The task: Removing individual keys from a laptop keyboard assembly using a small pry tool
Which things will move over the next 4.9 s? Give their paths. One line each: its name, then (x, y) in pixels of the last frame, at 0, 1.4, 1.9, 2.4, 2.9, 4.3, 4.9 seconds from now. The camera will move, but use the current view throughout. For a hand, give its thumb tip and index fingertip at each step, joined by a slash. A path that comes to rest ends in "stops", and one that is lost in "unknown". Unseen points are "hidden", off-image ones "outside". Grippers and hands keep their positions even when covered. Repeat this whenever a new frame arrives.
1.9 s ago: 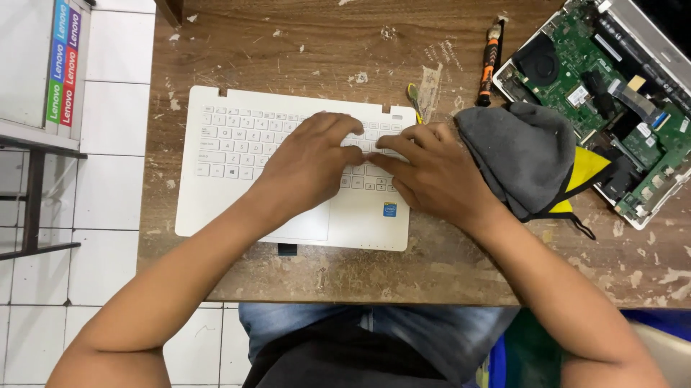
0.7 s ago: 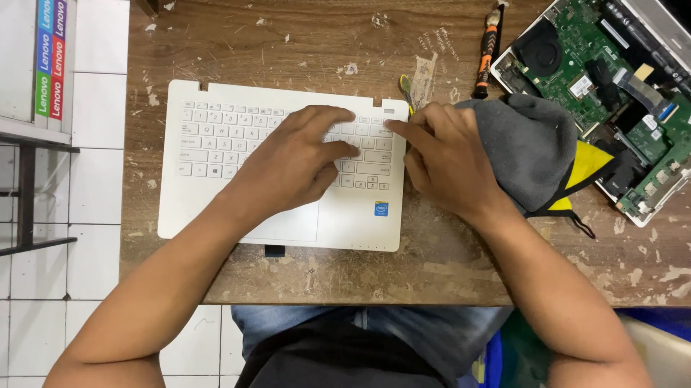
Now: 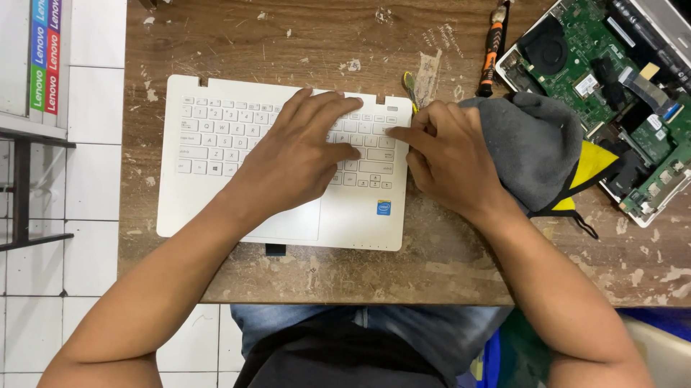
left hand: (332, 161)/(351, 160) (355, 155)/(362, 138) (369, 148)/(369, 134) (371, 150)/(367, 140) stops
right hand: (416, 143)/(392, 136) (405, 145)/(393, 138) (398, 151)/(392, 142) (394, 154)/(386, 142) stops

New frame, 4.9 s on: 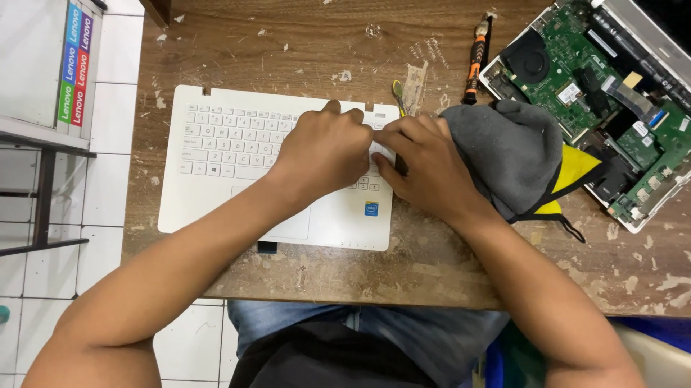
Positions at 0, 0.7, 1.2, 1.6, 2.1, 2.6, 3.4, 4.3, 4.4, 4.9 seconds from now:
yellow toothbrush: (402, 106) (402, 106) (402, 106) (402, 106) (402, 106) (402, 106) (409, 135) (405, 136) (405, 140) (406, 153)
white keycap: hidden hidden hidden hidden hidden hidden (355, 140) (349, 98) stops
left hand: (358, 155)/(352, 145) (367, 154)/(354, 145) (359, 153)/(369, 143) (365, 152)/(373, 147) (363, 154)/(376, 150) (356, 149)/(364, 150) (342, 145)/(354, 119) (354, 103)/(355, 95) stops
right hand: (377, 157)/(374, 141) (378, 161)/(378, 155) (379, 157)/(383, 155) (378, 155)/(383, 156) (378, 156)/(382, 156) (378, 155)/(381, 154) (397, 128)/(398, 104) (400, 139)/(386, 122) (395, 144)/(385, 130) (390, 158)/(389, 155)

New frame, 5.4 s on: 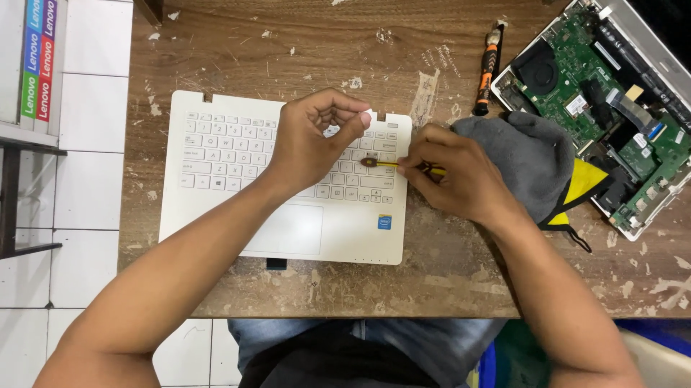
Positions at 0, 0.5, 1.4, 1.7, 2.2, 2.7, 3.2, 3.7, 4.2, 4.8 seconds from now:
yellow toothbrush: (423, 168) (425, 168) (436, 156) (431, 157) (432, 157) (426, 160) (429, 155) (429, 153) (426, 147) (424, 148)
white keycap: (369, 114) (372, 119) (382, 138) (383, 143) (385, 135) (380, 144) (376, 144) (379, 138) (375, 132) (375, 131)
left hand: (368, 119)/(371, 110) (369, 126)/(375, 116) (378, 150)/(390, 125) (380, 157)/(388, 126) (379, 137)/(390, 127) (378, 140)/(384, 135) (374, 136)/(384, 118) (380, 148)/(386, 125) (379, 141)/(382, 113) (372, 135)/(375, 104)
right hand: (404, 169)/(404, 166) (401, 170)/(405, 170) (413, 139)/(426, 151) (409, 146)/(421, 156) (408, 149)/(421, 161) (406, 155)/(419, 167) (411, 146)/(424, 159) (413, 141)/(420, 153) (411, 137)/(417, 150) (409, 136)/(418, 151)

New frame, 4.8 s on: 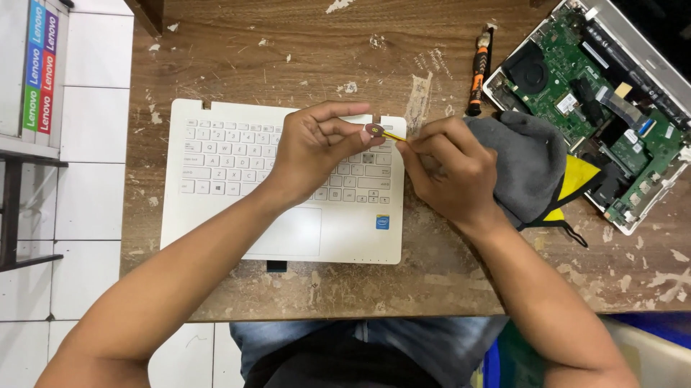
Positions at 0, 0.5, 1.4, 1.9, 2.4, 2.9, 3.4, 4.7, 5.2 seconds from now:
yellow toothbrush: (420, 148) (420, 152) (427, 137) (413, 119) stops
white keycap: (371, 134) (372, 135) (365, 133) (381, 157) (381, 151) (372, 159) (366, 158) stops
left hand: (369, 137)/(371, 107) (365, 133)/(377, 119) (361, 139)/(365, 136) (373, 157)/(367, 167) (343, 147)/(366, 136) (332, 138)/(354, 133) (334, 138)/(354, 136) (335, 185)/(349, 168) (335, 192)/(354, 165)
right hand: (405, 137)/(414, 152) (404, 143)/(414, 157) (418, 131)/(416, 123) (379, 163)/(376, 148) (382, 158)/(380, 144) (383, 175)/(383, 158) (369, 164)/(365, 157) (374, 176)/(371, 164) (377, 178)/(370, 165)

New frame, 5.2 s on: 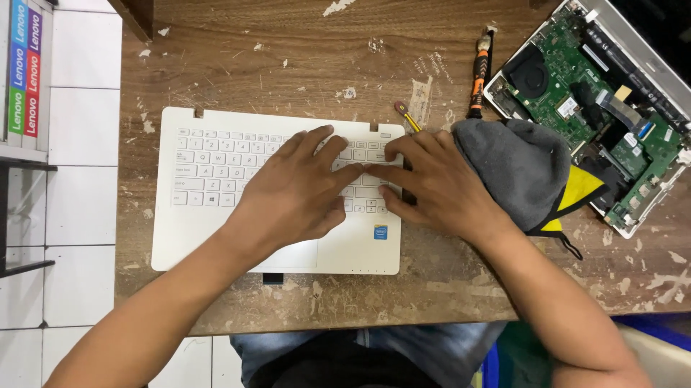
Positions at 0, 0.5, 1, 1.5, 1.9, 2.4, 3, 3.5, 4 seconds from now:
left hand: (336, 202)/(355, 173) (342, 190)/(353, 171) (323, 158)/(340, 138) (333, 175)/(349, 177) (333, 175)/(355, 178) (327, 168)/(359, 175) (370, 189)/(378, 165) (379, 191)/(380, 164) (353, 184)/(365, 177)
right hand: (379, 187)/(372, 174) (394, 189)/(377, 174) (382, 198)/(368, 165) (381, 197)/(366, 171) (381, 197)/(369, 172) (389, 195)/(370, 170) (398, 169)/(398, 162) (397, 175)/(397, 170) (396, 178)/(395, 171)

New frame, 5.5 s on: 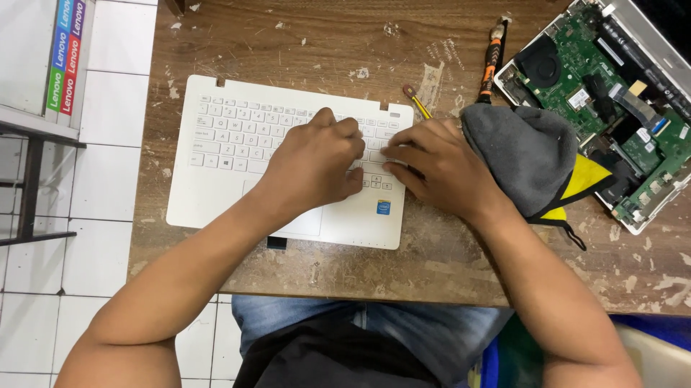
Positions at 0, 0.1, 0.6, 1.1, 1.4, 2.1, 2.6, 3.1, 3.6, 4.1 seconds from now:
left hand: (352, 171)/(352, 156) (354, 172)/(352, 156) (350, 168)/(352, 161) (352, 151)/(350, 156) (356, 165)/(355, 152) (360, 164)/(360, 148) (346, 147)/(360, 148) (341, 167)/(346, 150) stops
right hand: (387, 163)/(388, 156) (383, 166)/(384, 158) (368, 184)/(369, 171) (374, 164)/(373, 161) (378, 160)/(376, 157) (374, 164)/(372, 156) (372, 165)/(373, 155) (373, 163)/(374, 154) (369, 165)/(361, 154) (368, 169)/(359, 157)

